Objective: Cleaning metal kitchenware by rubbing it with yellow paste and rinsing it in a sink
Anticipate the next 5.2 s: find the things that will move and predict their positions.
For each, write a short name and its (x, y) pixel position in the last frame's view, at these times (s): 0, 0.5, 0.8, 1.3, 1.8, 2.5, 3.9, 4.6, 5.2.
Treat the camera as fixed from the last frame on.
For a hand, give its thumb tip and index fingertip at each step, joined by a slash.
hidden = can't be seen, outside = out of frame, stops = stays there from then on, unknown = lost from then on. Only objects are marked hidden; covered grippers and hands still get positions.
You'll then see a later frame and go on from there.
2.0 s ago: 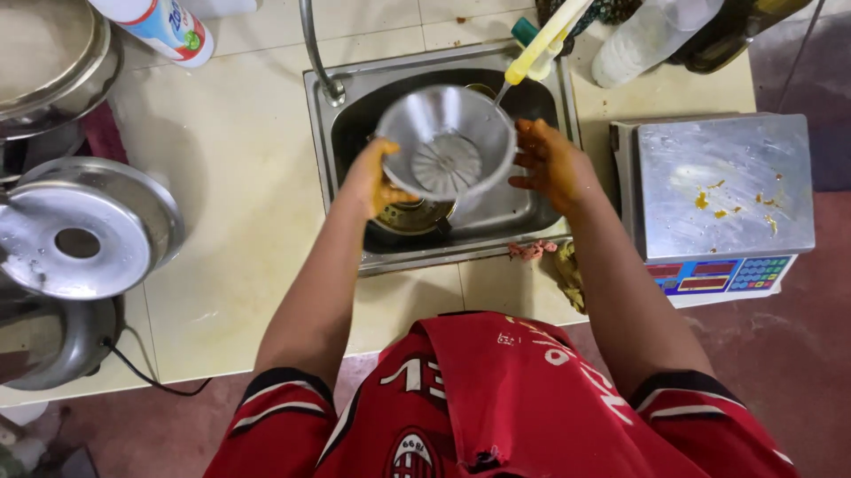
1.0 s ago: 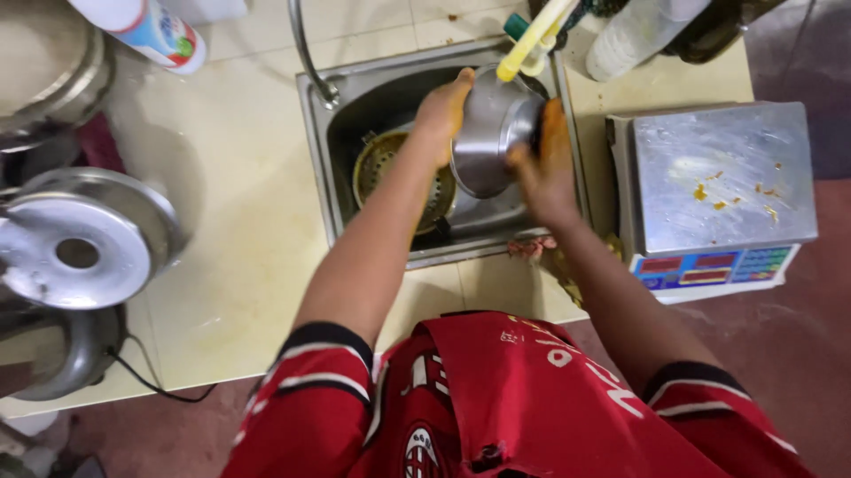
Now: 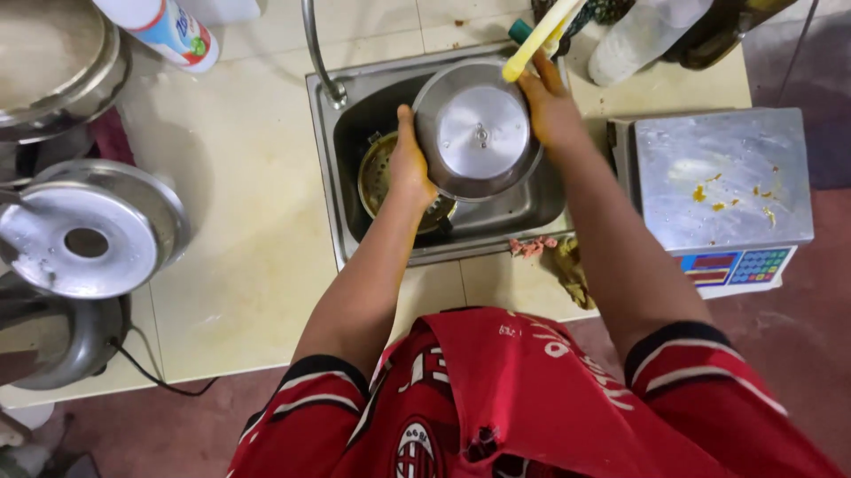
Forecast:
steel conical juicer basket: (476, 129) (437, 149) (415, 168) (411, 182) (388, 187) (415, 226) (432, 228) (438, 234) (437, 233)
clear plastic bottle with yellow cap: (644, 37) (644, 37) (644, 37) (644, 37) (644, 37) (654, 13) (607, 250) (619, 242) (614, 232)
left hand: (404, 107)/(429, 125) (377, 132)/(393, 152) (368, 157)/(378, 175) (365, 179)/(360, 211) (336, 181)/(356, 194) (367, 236)/(370, 224) (403, 231)/(402, 262) (415, 232)/(407, 265) (413, 227)/(406, 259)
right hand: (523, 72)/(534, 48) (497, 60)/(491, 61) (501, 35)/(510, 22) (530, 35)/(534, 32) (526, 98)/(534, 83) (620, 35)/outside (574, 287)/(587, 201) (586, 277)/(591, 189) (580, 272)/(588, 183)

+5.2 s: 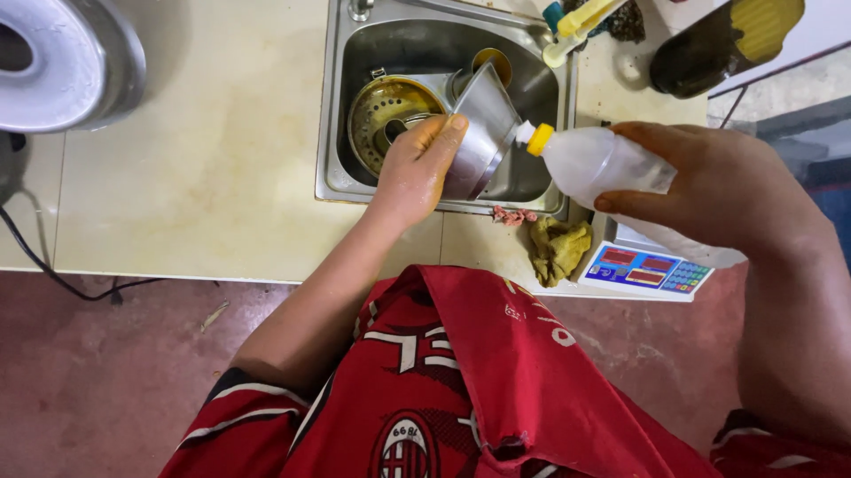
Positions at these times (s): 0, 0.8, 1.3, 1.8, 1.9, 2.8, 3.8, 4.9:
steel conical juicer basket: (479, 134) (477, 146) (477, 154) (480, 155) (477, 151) (474, 121) (487, 135) (482, 147)
clear plastic bottle with yellow cap: (628, 183) (624, 183) (618, 191) (623, 201) (626, 198) (613, 209) (608, 195) (638, 197)
left hand: (459, 120)/(434, 158) (467, 116)/(440, 152) (465, 112)/(474, 120) (422, 119)/(423, 131) (413, 121)/(422, 127) (400, 79)/(417, 116) (406, 93)/(440, 115) (420, 91)/(439, 115)
right hand: (603, 203)/(621, 129) (600, 205)/(615, 129) (593, 210)/(605, 136) (597, 217)/(605, 149) (600, 214)/(612, 146) (592, 226)/(604, 152) (597, 214)/(605, 151) (616, 218)/(630, 139)

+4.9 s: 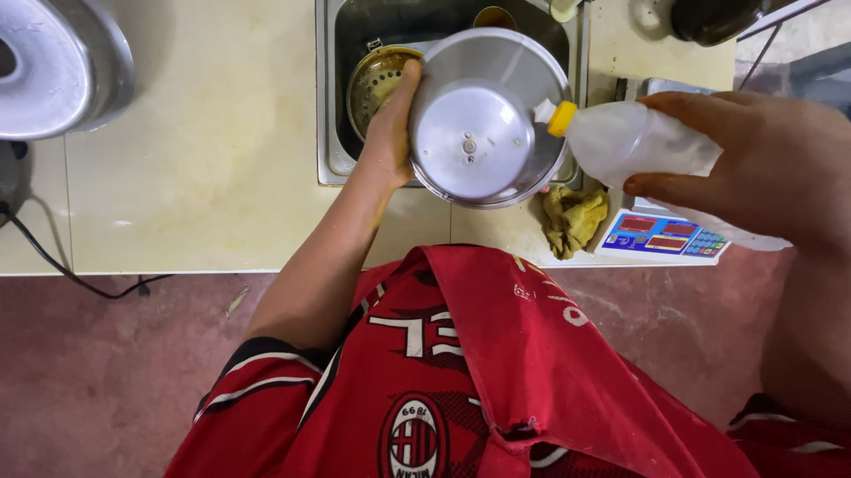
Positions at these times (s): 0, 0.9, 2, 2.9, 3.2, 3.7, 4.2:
steel conical juicer basket: (487, 119) (463, 78) (465, 75) (464, 50) (499, 68) (508, 68) (505, 74)
clear plastic bottle with yellow cap: (658, 162) (628, 100) (672, 11) stops
small pink scrubbing rag: (528, 189) (528, 189) (528, 189) (540, 99) (524, 50) (529, 41) (517, 100)
left hand: (416, 64)/(439, 87) (436, 29)/(400, 68) (417, 29)/(421, 63) (430, 26)/(437, 51) (468, 57)/(443, 115) (478, 54)/(455, 114) (479, 44)/(480, 111)
right hand: (634, 188)/(648, 99) (617, 113)/(653, 73) (670, 67)/(678, 59) (543, 90)/(552, 77) (556, 25)/(542, 7) (540, 35)/(548, 29) (556, 83)/(525, 97)

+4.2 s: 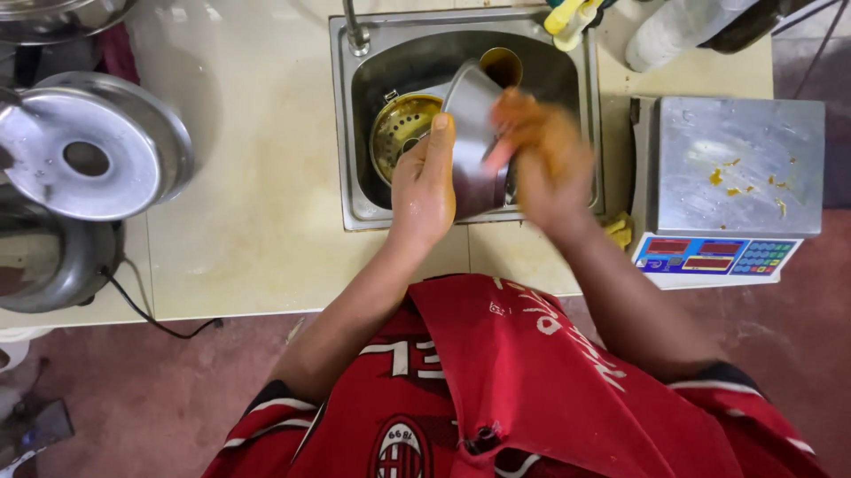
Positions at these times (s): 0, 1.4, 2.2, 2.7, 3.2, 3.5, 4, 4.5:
steel conical juicer basket: (475, 139) (464, 115) (463, 129) (490, 156) (462, 125) (475, 134) (495, 134) (501, 141)
small pink scrubbing rag: (499, 154) hidden (498, 160) (505, 129) (478, 111) (511, 86) (518, 133) (525, 179)
left hand: (445, 119)/(458, 172) (435, 82)/(462, 95) (414, 94)/(441, 106) (434, 117)/(450, 126) (400, 98)/(422, 110) (425, 105)/(459, 121) (464, 127)/(452, 175) (470, 136)/(456, 182)
right hand: (527, 140)/(497, 157) (467, 131)/(465, 87) (497, 128)/(513, 71) (518, 47)/(515, 17) (498, 151)/(486, 109) (525, 81)/(534, 92) (535, 62)/(513, 52) (535, 49)/(522, 28)

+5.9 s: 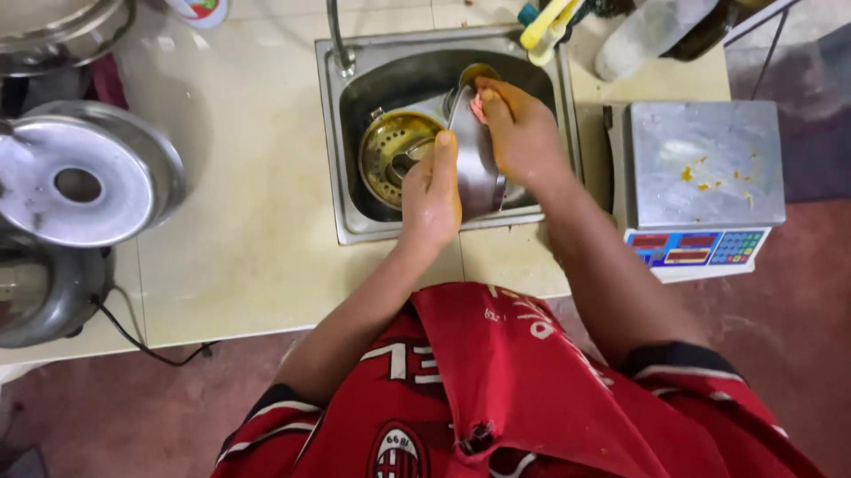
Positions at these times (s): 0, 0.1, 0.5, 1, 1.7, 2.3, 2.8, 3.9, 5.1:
steel conical juicer basket: (475, 149) (473, 149) (478, 145) (482, 148) (471, 152) (451, 143) (460, 132) (471, 167) (488, 159)
small pink scrubbing rag: (479, 106) (479, 109) (484, 98) (491, 80) (473, 131) (471, 187) (463, 153) (484, 146) hidden
left hand: (445, 136)/(432, 183) (440, 131)/(431, 178) (449, 136)/(440, 184) (445, 138)/(432, 181) (450, 138)/(473, 180) (379, 127)/(408, 138) (414, 110)/(452, 136) (425, 130)/(424, 178) (455, 140)/(449, 186)
right hand: (491, 94)/(478, 85) (499, 92)/(481, 79) (488, 98)/(479, 76) (493, 83)/(490, 70) (478, 136)/(479, 81) (481, 174)/(504, 126) (467, 152)/(463, 110) (498, 55)/(488, 83) (497, 75)/(481, 103)

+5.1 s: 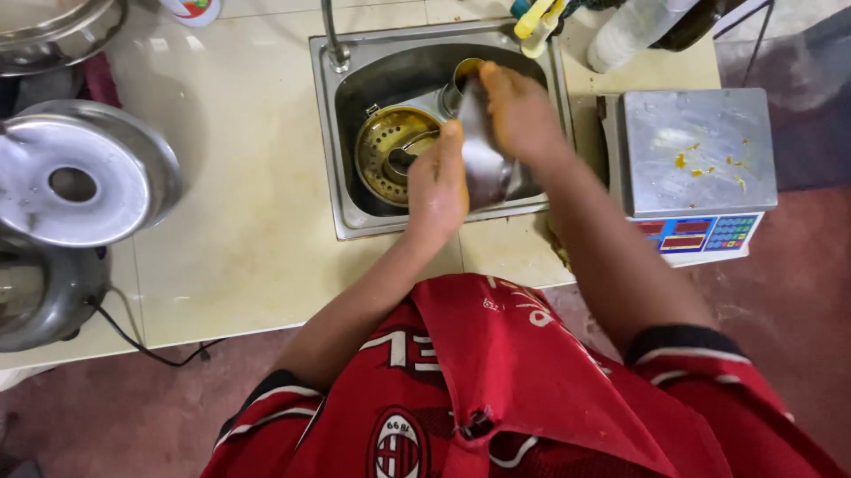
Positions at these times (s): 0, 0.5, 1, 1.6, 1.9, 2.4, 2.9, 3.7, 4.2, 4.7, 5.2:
steel conical juicer basket: (484, 146) (456, 134) (462, 118) (485, 136) (453, 141) (453, 131) (459, 141) (483, 135) (492, 179) (495, 170) (503, 169)
small pink scrubbing rag: hidden hidden hidden hidden hidden (489, 187) (510, 158) hidden hidden (522, 132) (528, 120)
left hand: (451, 128)/(446, 174) (377, 131)/(406, 132) (422, 98)/(454, 132) (437, 110)/(439, 158) (404, 91)/(416, 124) (389, 104)/(415, 108) (396, 114)/(419, 121) (396, 112)/(426, 118) (501, 179)/(471, 183) (502, 200)/(478, 184) (508, 212)/(474, 206)
right hand: (491, 63)/(476, 93) (528, 109)/(521, 70) (450, 151)/(450, 102) (510, 69)/(502, 41) (466, 160)/(472, 108) (491, 132)/(506, 68) (523, 104)/(537, 50) (575, 89)/(562, 41) (487, 105)/(513, 133) (506, 85)/(520, 126) (512, 79)/(521, 121)

